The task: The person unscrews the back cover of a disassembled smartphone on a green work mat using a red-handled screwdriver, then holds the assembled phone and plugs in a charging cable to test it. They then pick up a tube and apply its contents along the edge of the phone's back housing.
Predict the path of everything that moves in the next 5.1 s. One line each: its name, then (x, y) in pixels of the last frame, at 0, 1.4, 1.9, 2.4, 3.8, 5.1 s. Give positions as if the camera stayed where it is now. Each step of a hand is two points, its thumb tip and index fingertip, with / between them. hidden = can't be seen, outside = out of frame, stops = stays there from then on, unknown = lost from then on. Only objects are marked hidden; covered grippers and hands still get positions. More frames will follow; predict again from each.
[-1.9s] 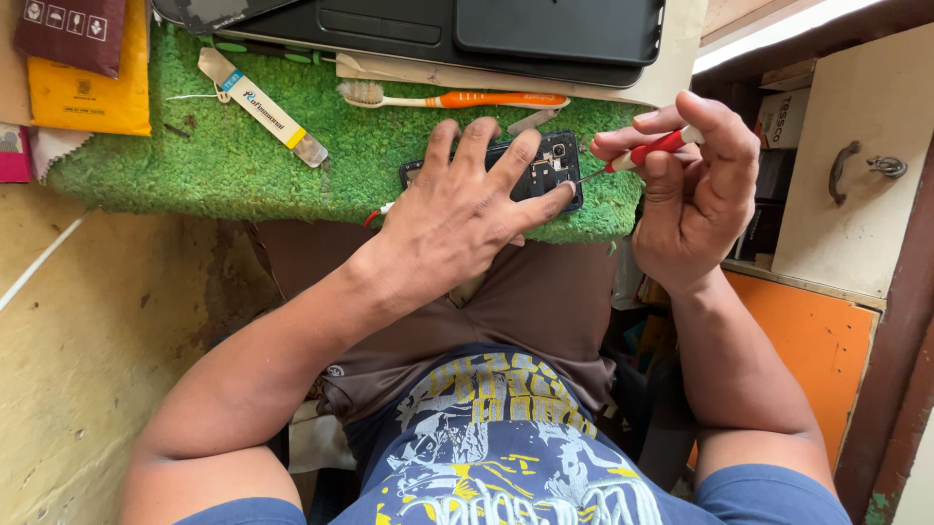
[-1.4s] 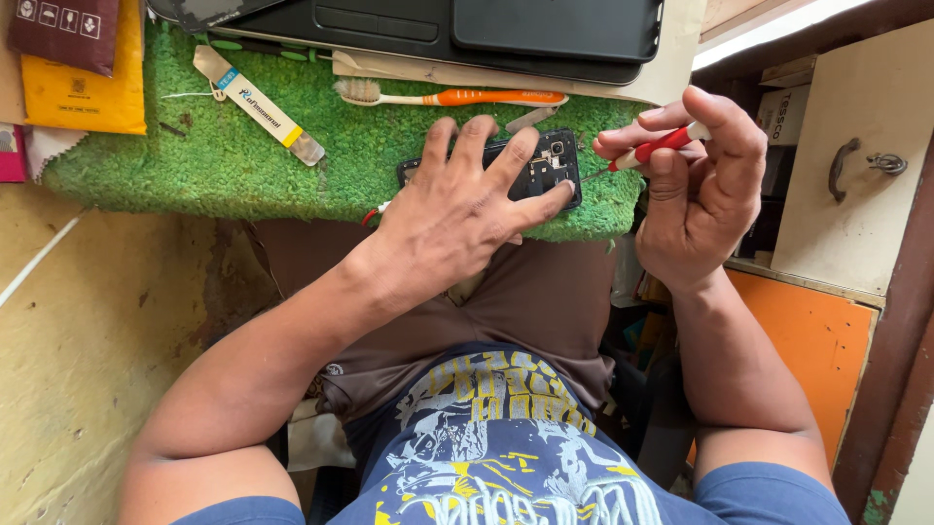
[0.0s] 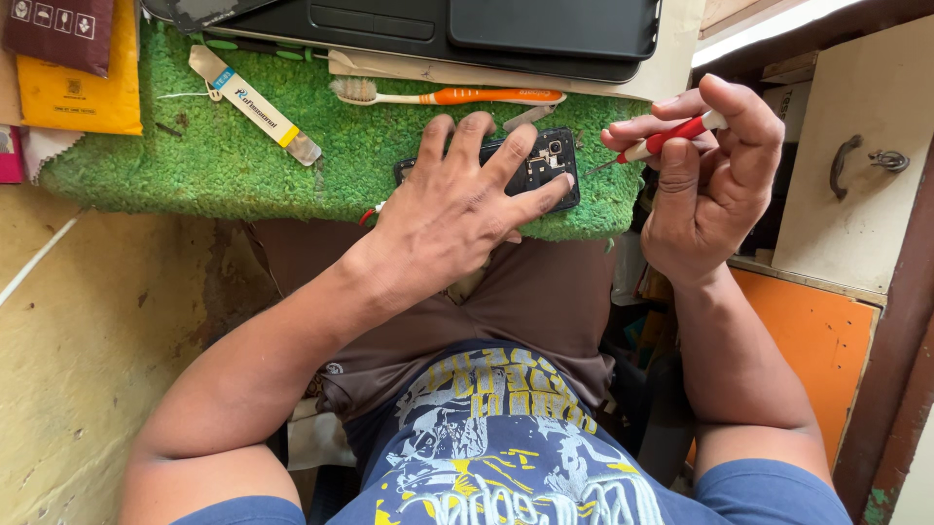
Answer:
red-handled screwdriver: (660, 141) (653, 150) (653, 147) (649, 149) (624, 164) (610, 169)
left hand: (514, 230)/(568, 177) (513, 230)/(570, 180) (516, 231)/(570, 183) (516, 230)/(568, 185) (501, 241)/(517, 124) (439, 246)/(417, 127)
right hand: (680, 140)/(714, 88) (669, 150)/(697, 102) (671, 148)/(699, 100) (660, 151)/(691, 105) (601, 178)/(626, 150) (604, 178)/(621, 155)

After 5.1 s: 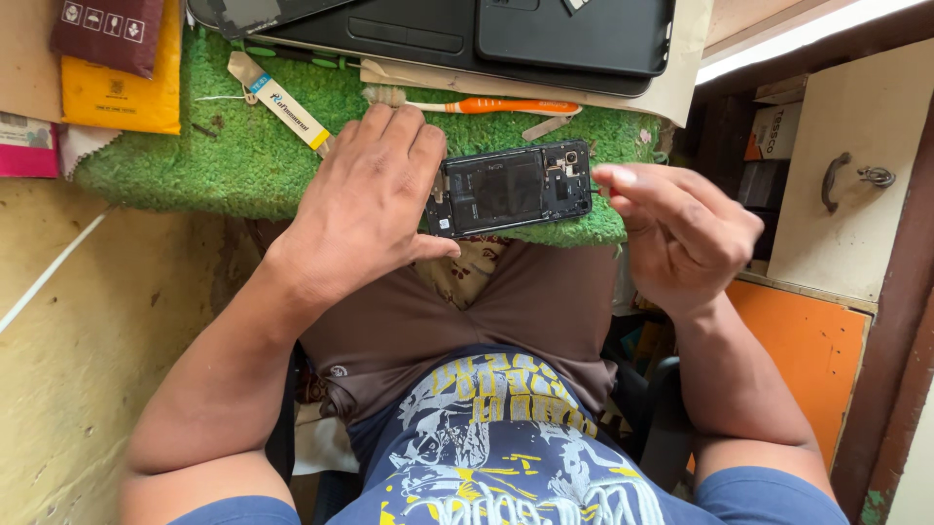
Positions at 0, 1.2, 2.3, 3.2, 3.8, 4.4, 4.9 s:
black smartphone with open back: (499, 191) (500, 187) (487, 142) (416, 125) (406, 106) (422, 111) (426, 111)
red-handled screwdriver: (619, 178) (686, 149) (580, 148) (547, 159) stops
left hand: (448, 251)/(431, 136) (489, 246)/(480, 139) (480, 220)/(443, 133) (330, 115)/(485, 94) (321, 82)/(463, 103) (335, 84)/(473, 105) (337, 86)/(473, 108)
right hand: (613, 187)/(631, 165) (663, 148)/(715, 98) (588, 111)/(572, 99) (521, 219)/(525, 182) (522, 204)/(528, 174) stops

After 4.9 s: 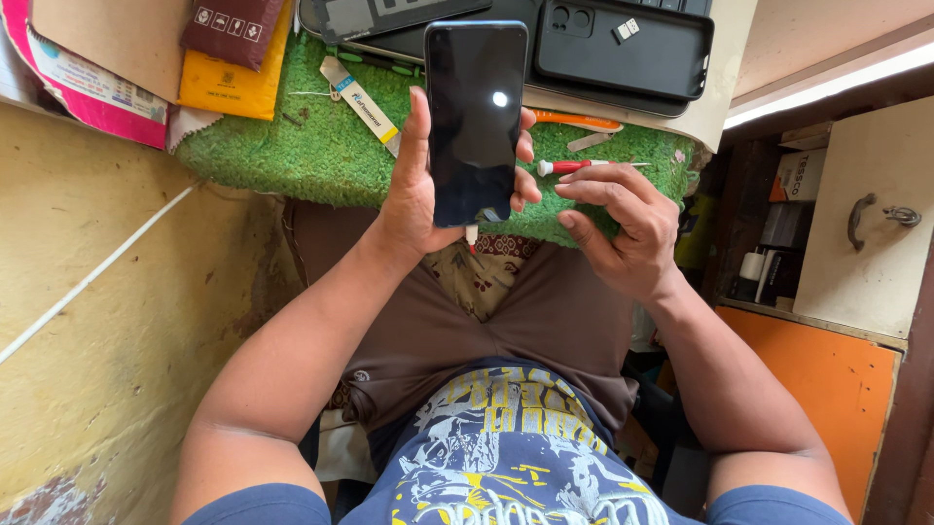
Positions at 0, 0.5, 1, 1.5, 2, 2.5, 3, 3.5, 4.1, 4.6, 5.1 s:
black smartphone with open back: (476, 124) (474, 126) (470, 130) (484, 112) (509, 180) (510, 172) (498, 152) (492, 179) (522, 135) (470, 164) (483, 157)
red charging cable with white plug: (473, 239) (471, 240) (472, 240) (488, 247) (505, 254) (494, 255) hidden hidden (562, 235) hidden hidden
left hand: (402, 95)/(518, 125) (405, 97)/(517, 130) (400, 100)/(513, 121) (423, 104)/(515, 107) (471, 102)/(541, 107) (465, 96)/(557, 112) (455, 89)/(553, 75) (430, 112)/(479, 122) (509, 146)/(515, 101) (385, 109)/(508, 102) (411, 109)/(523, 110)
right hand: (559, 212)/(566, 187) (558, 212)/(564, 190) (557, 212)/(562, 187) (425, 285)/(433, 166) (421, 60)/outside (432, 90)/outside (405, 294)/(371, 221) (511, 232)/(525, 188) (557, 197)/(562, 159) (490, 267)/(485, 220) (485, 260)/(486, 229)

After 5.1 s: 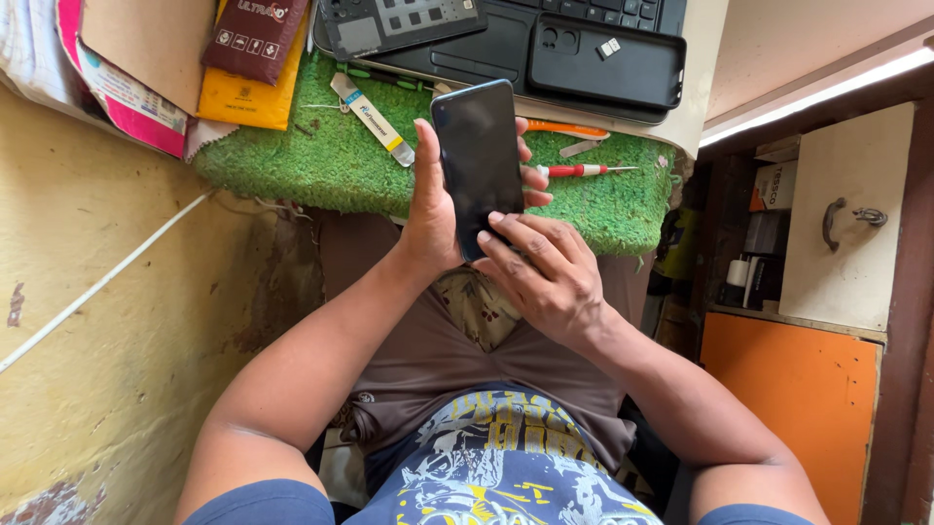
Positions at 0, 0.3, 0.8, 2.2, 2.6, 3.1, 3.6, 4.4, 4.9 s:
black smartphone with open back: (480, 168) (474, 169) (475, 163) (473, 152) (475, 154) (473, 155) (480, 156) (478, 152) (468, 148)
orange cabinet door: (798, 401) (798, 401) (798, 401) (798, 401) (798, 401) hidden hidden (742, 465) (711, 423)
left hand: (411, 124)/(516, 125) (403, 119)/(510, 126) (404, 111)/(510, 116) (411, 95)/(512, 108) (413, 96)/(512, 109) (411, 97)/(512, 108) (420, 96)/(519, 111) (416, 92)/(516, 109) (403, 92)/(506, 105)
right hand: (483, 267)/(484, 235) (476, 278)/(482, 252) (751, 367)/(758, 362) outside outside unknown

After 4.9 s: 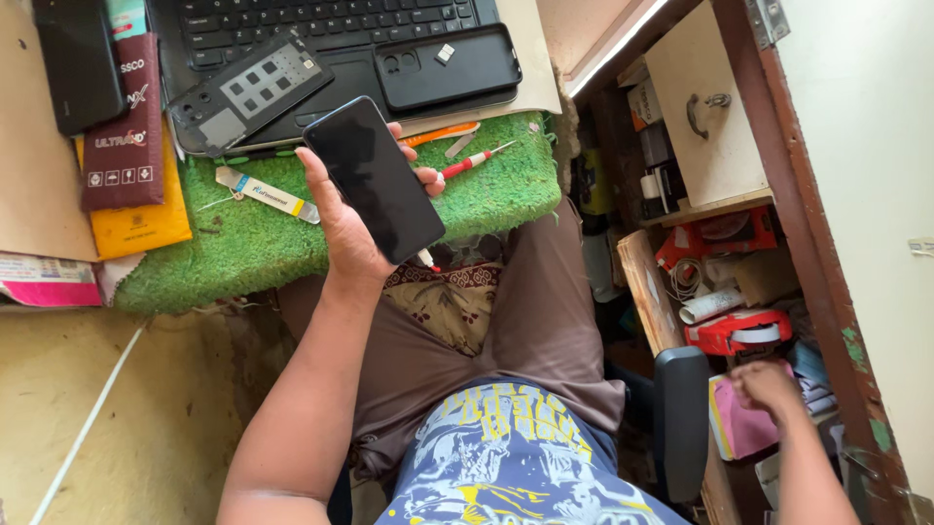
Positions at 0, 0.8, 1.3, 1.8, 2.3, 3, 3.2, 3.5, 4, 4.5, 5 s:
black smartphone with open back: (374, 181) (375, 188) (376, 188) (371, 200) (398, 180) (404, 213) (416, 207) (421, 203) (417, 185) stops
CP-0002 glue tube: hidden hidden hidden (741, 351) (643, 141) (507, 126) (496, 126) (525, 111) (524, 179) (491, 221) (487, 197)
red charging cable with white plug: (429, 261) (429, 265) (429, 263) (439, 261) (479, 223) (332, 273) (333, 268) (334, 260) (336, 246) stops
left hand: (292, 157)/(390, 130) (288, 158)/(386, 128) (288, 158)/(386, 127) (299, 170)/(361, 125) (388, 179)/(364, 153) (408, 196)/(419, 163) (422, 192)/(435, 164) (420, 182)/(435, 163) (525, 239)/(517, 213) (489, 284)/(478, 255) (470, 264)/(453, 218)
right hand: (722, 357)/(712, 345) (706, 320)/(730, 323) (733, 330)/(746, 338) (775, 323)/(779, 328) (682, 99)/(670, 106) (486, 150)/(491, 128) (475, 150)/(479, 123) (500, 125)/(498, 92) (537, 120)/(521, 117) (553, 122)/(553, 102) (556, 119)/(557, 89)

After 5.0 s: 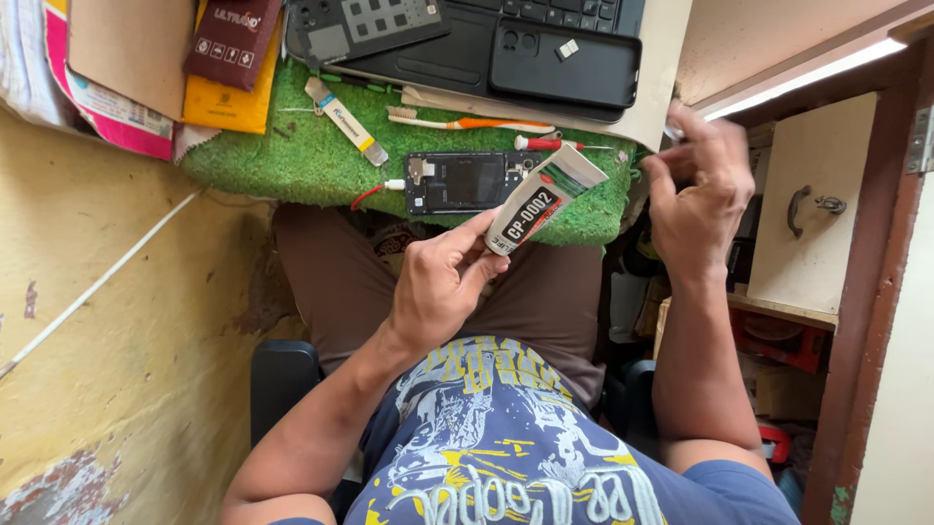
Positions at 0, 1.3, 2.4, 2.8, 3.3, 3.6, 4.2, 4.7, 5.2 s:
CP-0002 glue tube: (543, 201) (592, 264) (609, 181) (514, 186) (542, 220) (540, 200) (543, 183) (586, 200) (606, 179)
left hand: (499, 256)/(502, 207) (514, 269)/(508, 285) (441, 161)/(426, 144) (512, 189)/(509, 188) (520, 210)/(530, 198) (519, 208)/(530, 205) (531, 215)/(531, 206) (549, 245)/(546, 227) (482, 223)/(471, 199)
right hand: (647, 153)/(662, 124) (603, 259)/(569, 229) (640, 187)/(602, 156) (542, 242)/(524, 210) (550, 221)/(542, 195) (537, 225)/(537, 203) (554, 224)/(542, 192) (608, 212)/(595, 178) (614, 188)/(613, 165)

